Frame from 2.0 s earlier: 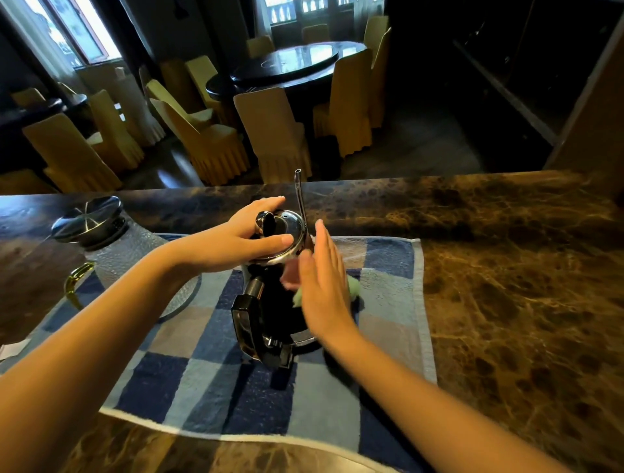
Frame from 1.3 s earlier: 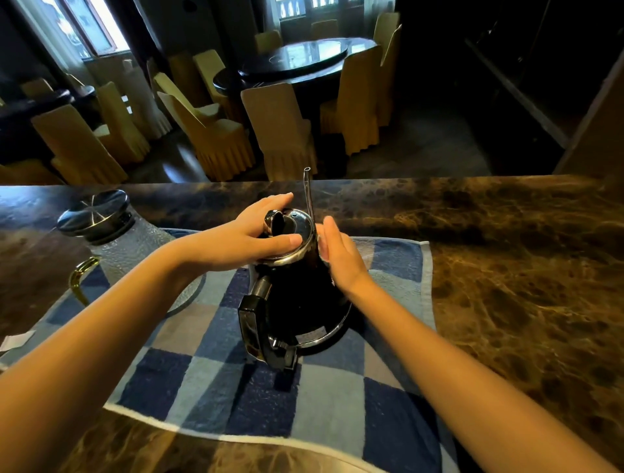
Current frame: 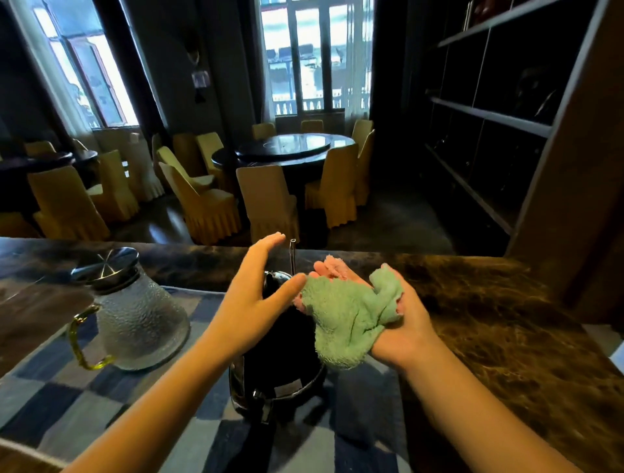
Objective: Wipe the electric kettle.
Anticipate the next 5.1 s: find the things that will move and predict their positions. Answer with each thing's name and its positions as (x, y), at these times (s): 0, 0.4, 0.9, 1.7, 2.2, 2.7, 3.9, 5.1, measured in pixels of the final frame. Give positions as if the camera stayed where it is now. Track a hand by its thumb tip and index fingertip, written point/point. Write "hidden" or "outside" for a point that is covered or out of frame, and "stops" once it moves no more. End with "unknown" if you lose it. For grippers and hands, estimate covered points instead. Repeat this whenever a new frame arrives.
green and pink cleaning cloth: (348, 312) (320, 295) (231, 336) (162, 331) (183, 303) (264, 307) (215, 340) (230, 330)
left hand: (308, 274)/(288, 231) (320, 279)/(347, 276) (214, 302)/(255, 306) (148, 286)/(201, 281) (183, 273)/(195, 263) (270, 285)/(289, 293) (233, 333)/(225, 306) (231, 298)/(261, 292)
right hand: (370, 261)/(323, 267) (348, 218)/(288, 241) (243, 304)/(229, 276) (152, 277)/(137, 270) (250, 279)/(250, 278) (235, 277)/(254, 262) (255, 272)/(257, 264) (259, 272)/(250, 268)

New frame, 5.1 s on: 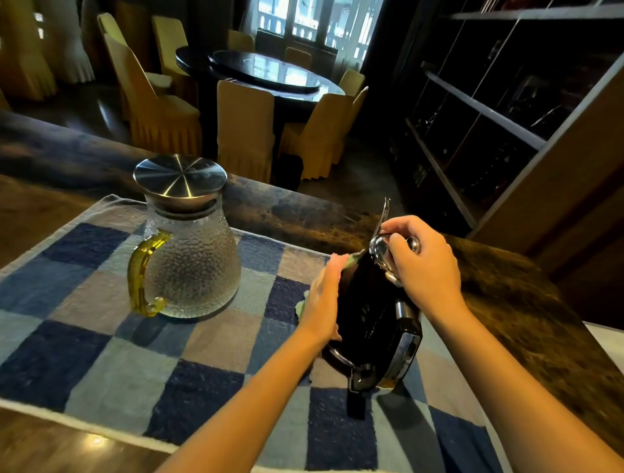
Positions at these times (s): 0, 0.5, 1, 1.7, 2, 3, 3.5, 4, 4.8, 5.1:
green and pink cleaning cloth: (327, 291) (328, 276) (321, 288) (369, 238) (310, 289) (342, 296) (335, 299) (337, 281) (356, 257) (329, 273)
left hand: (343, 256)/(363, 253) (350, 235)/(381, 229) (376, 258)/(378, 226) (366, 227)/(400, 242) (344, 260)/(358, 275) (393, 309)/(377, 261) (385, 309)/(370, 261) (380, 281)/(383, 247) (357, 220)/(397, 252) (352, 244)/(388, 251)
right hand: (392, 233)/(379, 226) (387, 236)/(382, 233) (388, 236)/(383, 233) (389, 236)/(386, 230) (394, 236)/(385, 231) (391, 234)/(383, 231) (392, 237)/(384, 232) (393, 237)/(384, 233) (396, 237)/(393, 221) (383, 237)/(382, 232)

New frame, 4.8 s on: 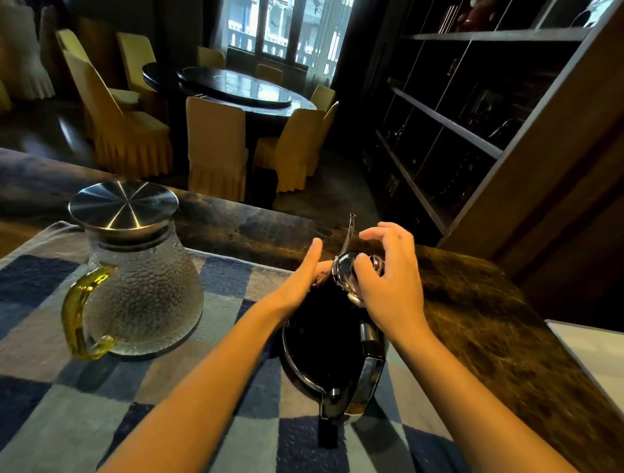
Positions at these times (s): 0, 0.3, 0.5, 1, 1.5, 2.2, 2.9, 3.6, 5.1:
green and pink cleaning cloth: (321, 278) (293, 296) (341, 252) (286, 327) (278, 317) (305, 319) (345, 244) (344, 245) (315, 341)
left hand: (320, 240)/(362, 270) (316, 265)/(352, 270) (333, 229)/(371, 263) (336, 265)/(338, 271) (308, 277)/(332, 284) (324, 267)/(338, 285) (348, 239)/(360, 250) (343, 252)/(354, 256) (295, 324)/(310, 308)
right hand: (358, 256)/(355, 239) (345, 257)/(345, 251) (351, 254)/(357, 234) (357, 241)/(358, 234) (333, 262)/(343, 250) (341, 258)/(349, 245) (348, 308)/(334, 244) (347, 314)/(332, 246) (347, 297)/(352, 249)

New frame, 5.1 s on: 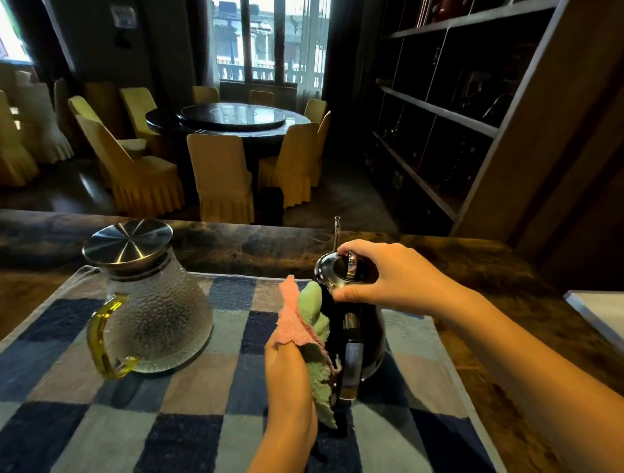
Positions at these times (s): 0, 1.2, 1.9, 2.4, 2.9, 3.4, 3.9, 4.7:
green and pink cleaning cloth: (308, 336) (378, 369) (390, 373) (376, 371) (365, 369) (342, 390) (351, 311) (395, 241)
left hand: (287, 323)/(301, 308) (353, 303)/(371, 330) (373, 342)/(363, 313) (370, 335)/(332, 307) (328, 323)/(349, 334) (305, 353)/(317, 344) (352, 287)/(341, 263) (376, 282)/(332, 261)
right hand: (327, 292)/(332, 248) (332, 289)/(344, 261) (343, 317)/(370, 267) (340, 312)/(373, 269) (339, 312)/(370, 272) (337, 310)/(356, 272) (383, 326)/(366, 304) (391, 264)/(386, 270)

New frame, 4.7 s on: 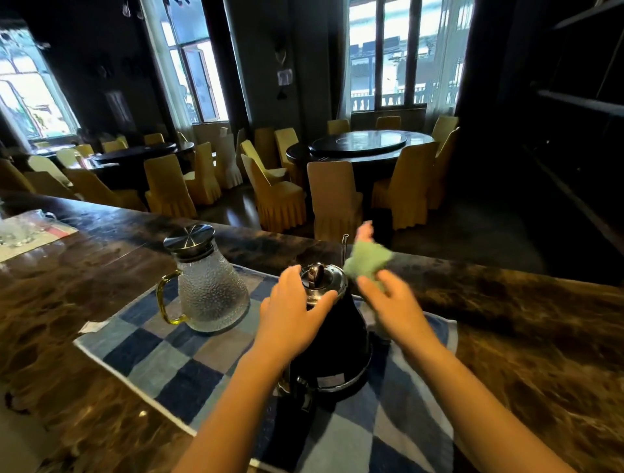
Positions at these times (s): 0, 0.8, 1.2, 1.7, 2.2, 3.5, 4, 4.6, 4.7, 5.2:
green and pink cleaning cloth: (367, 257) (319, 268) (323, 277) (311, 279) (333, 270) (332, 288) (349, 282) (328, 283) (340, 281) (344, 306)
left hand: (335, 292)/(308, 269) (308, 285)/(310, 269) (339, 299)/(298, 263) (345, 306)/(282, 254) (347, 301)/(295, 260) (294, 261)/(313, 264) (319, 287)/(299, 264) (304, 280)/(293, 259) stops
right hand: (359, 279)/(353, 284) (334, 273)/(320, 280) (333, 245)/(319, 261) (289, 264)/(298, 279) (336, 259)/(318, 262) (330, 278)/(315, 267) (351, 270)/(332, 282) (335, 260)/(320, 244) (335, 257)/(316, 253) (341, 279)/(335, 258)

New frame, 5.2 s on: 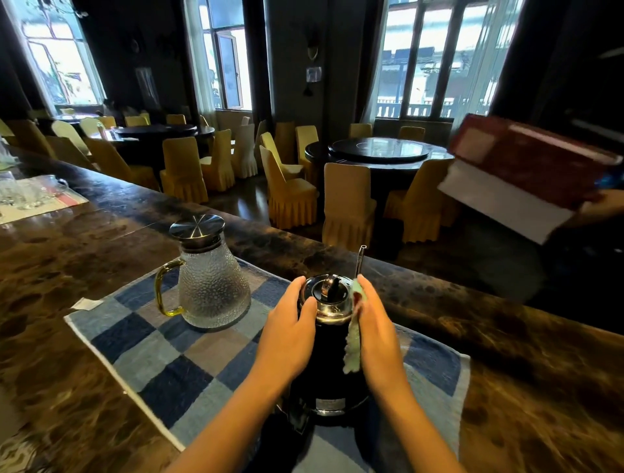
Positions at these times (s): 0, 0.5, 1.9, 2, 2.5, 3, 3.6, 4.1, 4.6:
green and pink cleaning cloth: (354, 327) (365, 311) (319, 269) (316, 269) (370, 331) (353, 313) (350, 305) (356, 315) (365, 353)
left hand: (312, 292)/(304, 267) (313, 292)/(303, 267) (307, 293)/(300, 268) (309, 294)/(300, 267) (306, 294)/(301, 270) (300, 297)/(298, 271) (302, 295)/(304, 269) (304, 293)/(300, 268) (344, 314)/(309, 274)
right hand: (355, 297)/(350, 273) (355, 283)/(333, 287) (320, 263)/(302, 278) (319, 261)/(303, 276) (367, 332)/(357, 313) (360, 291)/(343, 285) (345, 293)/(346, 277) (354, 298)/(343, 284) (369, 337)/(352, 334)

